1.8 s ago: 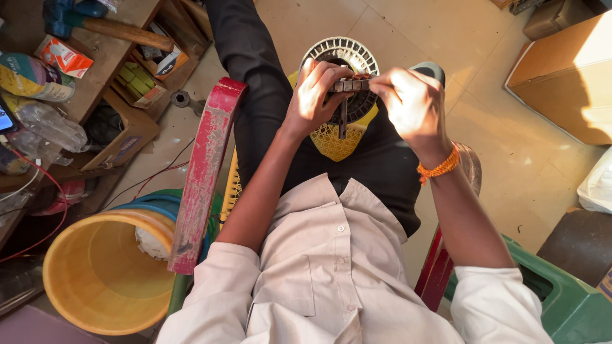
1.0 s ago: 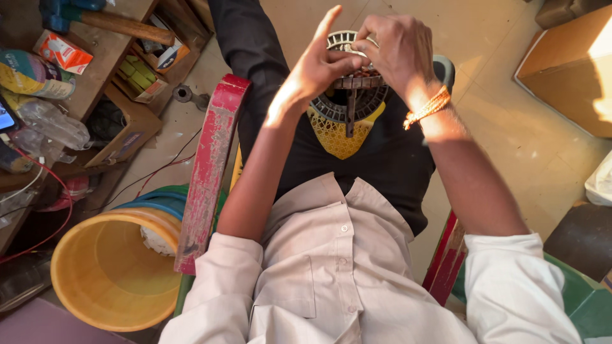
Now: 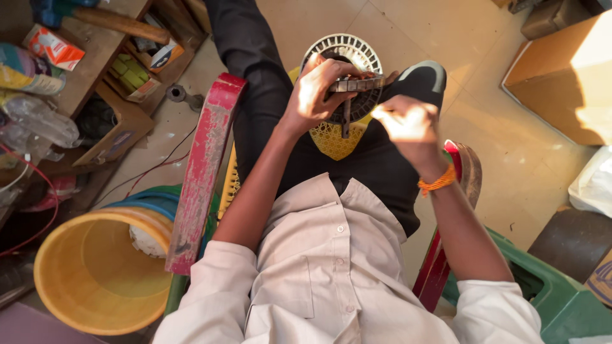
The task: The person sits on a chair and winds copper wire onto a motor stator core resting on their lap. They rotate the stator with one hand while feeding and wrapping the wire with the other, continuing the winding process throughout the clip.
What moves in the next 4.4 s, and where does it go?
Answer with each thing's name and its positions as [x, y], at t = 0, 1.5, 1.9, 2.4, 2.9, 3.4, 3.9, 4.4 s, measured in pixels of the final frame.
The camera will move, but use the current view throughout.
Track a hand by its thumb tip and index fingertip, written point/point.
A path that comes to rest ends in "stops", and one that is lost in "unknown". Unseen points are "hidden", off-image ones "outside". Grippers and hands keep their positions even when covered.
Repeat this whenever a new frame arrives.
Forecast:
thin copper wire: [371, 107] [359, 78] [355, 84] [352, 96] [372, 107] [363, 76] [359, 74] [351, 78]
left hand: [353, 96]/[357, 70] [349, 72]/[352, 69] [345, 72]/[347, 70] [345, 73]/[349, 72] [354, 97]/[355, 69] [353, 93]/[351, 72] [361, 66]/[341, 9] [351, 70]/[358, 63]
right hand: [378, 112]/[383, 113] [360, 88]/[366, 89] [356, 96]/[354, 93] [361, 105]/[355, 103] [382, 114]/[383, 112] [375, 70]/[377, 70] [356, 51]/[364, 48] [358, 82]/[359, 77]

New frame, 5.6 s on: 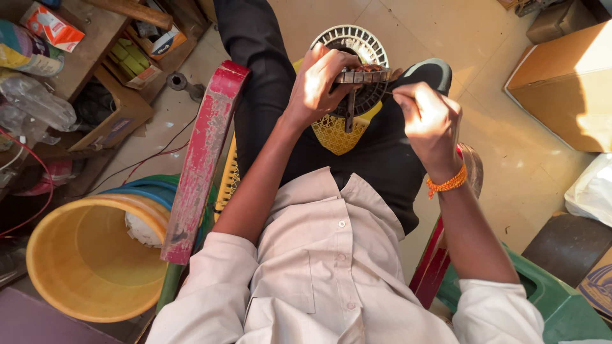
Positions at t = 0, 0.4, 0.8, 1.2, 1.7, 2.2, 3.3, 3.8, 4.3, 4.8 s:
thin copper wire: [386, 93] [368, 69] [369, 65] [363, 69] [364, 69] [361, 82] [372, 69] [367, 68] [358, 76] [374, 98]
left hand: [356, 85]/[355, 65] [355, 87]/[352, 66] [358, 90]/[351, 67] [362, 61]/[366, 56] [350, 64]/[356, 62] [355, 63]/[357, 64] [357, 89]/[357, 64] [362, 62]/[349, 26] [360, 64]/[363, 59] [363, 99]/[368, 54]
right hand: [399, 92]/[400, 93] [381, 60]/[385, 62] [371, 33]/[379, 35] [363, 44]/[369, 44] [374, 72]/[378, 76] [364, 87]/[362, 84] [383, 73]/[387, 74] [366, 41]/[375, 40] [364, 80]/[368, 78] [370, 121]/[370, 121]

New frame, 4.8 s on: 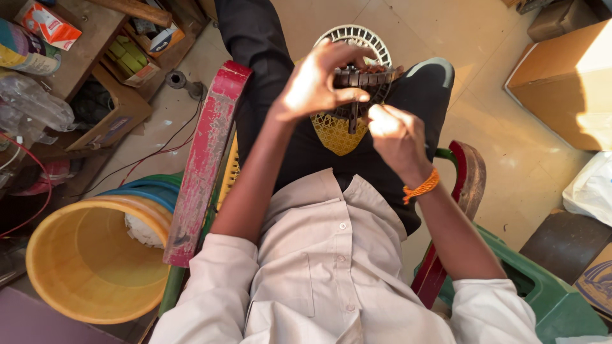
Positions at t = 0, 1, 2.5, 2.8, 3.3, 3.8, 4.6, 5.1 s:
thin copper wire: [375, 98] [364, 68] [363, 98] [387, 91] [368, 67] [362, 75] [367, 111] [369, 68]
left hand: [364, 99]/[370, 55] [359, 88]/[354, 66] [359, 95]/[362, 65] [360, 89]/[362, 64] [362, 89]/[354, 66] [365, 66]/[366, 63] [363, 92]/[371, 65] [358, 90]/[363, 69]
right hand: [370, 122]/[371, 121] [369, 53]/[376, 50] [366, 114]/[364, 115] [403, 103]/[404, 104] [378, 44]/[381, 44] [372, 75]/[378, 74] [379, 126]/[378, 126] [383, 64]/[386, 68]

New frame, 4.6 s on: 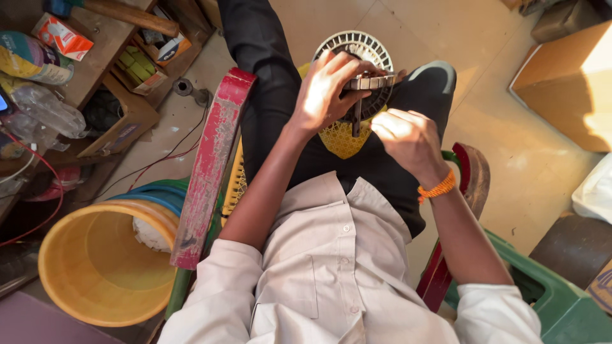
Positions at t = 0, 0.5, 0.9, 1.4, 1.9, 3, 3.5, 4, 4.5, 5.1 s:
thin copper wire: [370, 115] [370, 73] [367, 69] [360, 80] [360, 109] [371, 69] [360, 74] [359, 92] [360, 93] [384, 112]
left hand: [366, 96]/[372, 69] [361, 94]/[365, 73] [356, 70]/[355, 55] [354, 71]/[356, 66] [362, 97]/[363, 63] [360, 97]/[353, 76] [363, 64]/[367, 59] [358, 72]/[360, 63] [359, 71]/[361, 64] [365, 90]/[368, 67]
right hand: [381, 129]/[381, 129] [384, 68]/[387, 71] [369, 42]/[374, 42] [365, 86]/[370, 85] [363, 128]/[367, 129] [371, 46]/[377, 43] [364, 64]/[374, 65] [360, 97]/[365, 100] [363, 100]/[367, 103] [396, 120]/[399, 122]

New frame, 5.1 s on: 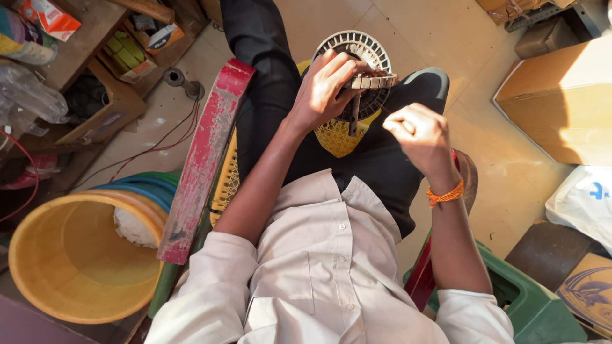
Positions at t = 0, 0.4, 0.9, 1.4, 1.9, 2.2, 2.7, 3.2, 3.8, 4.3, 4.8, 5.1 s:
metal motor stator core with shaft: [364, 82] [362, 82] [363, 87] [360, 84] [361, 82] [355, 79] [354, 82] [348, 83] [351, 82] [356, 82] stops
thin copper wire: [381, 113] [374, 71] [369, 69] [361, 90] [368, 104] [380, 103] [362, 66] [353, 69] [370, 76] [349, 99] [381, 96] [370, 71]
left hand: [363, 90]/[368, 67] [356, 92]/[362, 70] [365, 64]/[355, 53] [359, 74]/[361, 70] [357, 94]/[361, 69] [352, 87]/[350, 67] [351, 89]/[347, 69] [354, 62]/[356, 54] [344, 64]/[347, 57] [351, 63]/[351, 59] [358, 91]/[357, 67] [357, 91]/[354, 68]
right hand: [391, 122]/[394, 123] [389, 69]/[392, 74] [372, 42]/[376, 40] [362, 96]/[369, 100] [374, 114]/[377, 116] [395, 114]/[393, 111] [370, 41]/[370, 41] [359, 53]/[364, 54] [379, 87]/[380, 89] [357, 124]/[350, 121] [393, 100]/[395, 101] [381, 62]/[381, 62]

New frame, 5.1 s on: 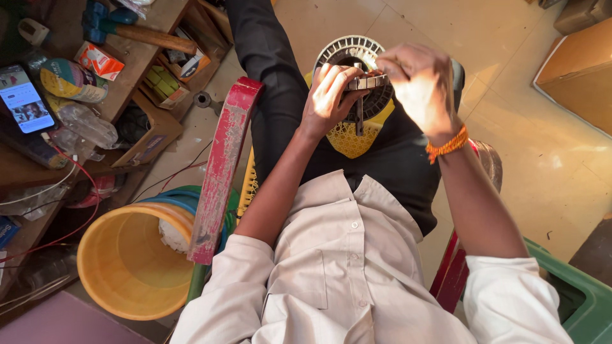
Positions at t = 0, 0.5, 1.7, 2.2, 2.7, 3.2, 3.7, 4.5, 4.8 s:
thin copper wire: [374, 71] [372, 69] [363, 95] [390, 110] [366, 71] [364, 69] [360, 66] [359, 96] [380, 113]
left hand: [366, 92]/[358, 70] [367, 67]/[365, 45] [359, 73]/[363, 70] [369, 93]/[367, 71] [362, 91]/[355, 73] [361, 90]/[352, 72] [357, 70]/[349, 53] [355, 69]/[354, 74] [366, 92]/[363, 68]
right hand: [383, 61]/[385, 61] [368, 44]/[374, 42] [371, 107]/[368, 104] [403, 117]/[402, 117] [374, 61]/[379, 61] [370, 54]/[377, 57] [358, 37]/[363, 39] [360, 123]/[360, 121] [390, 121]/[390, 120]

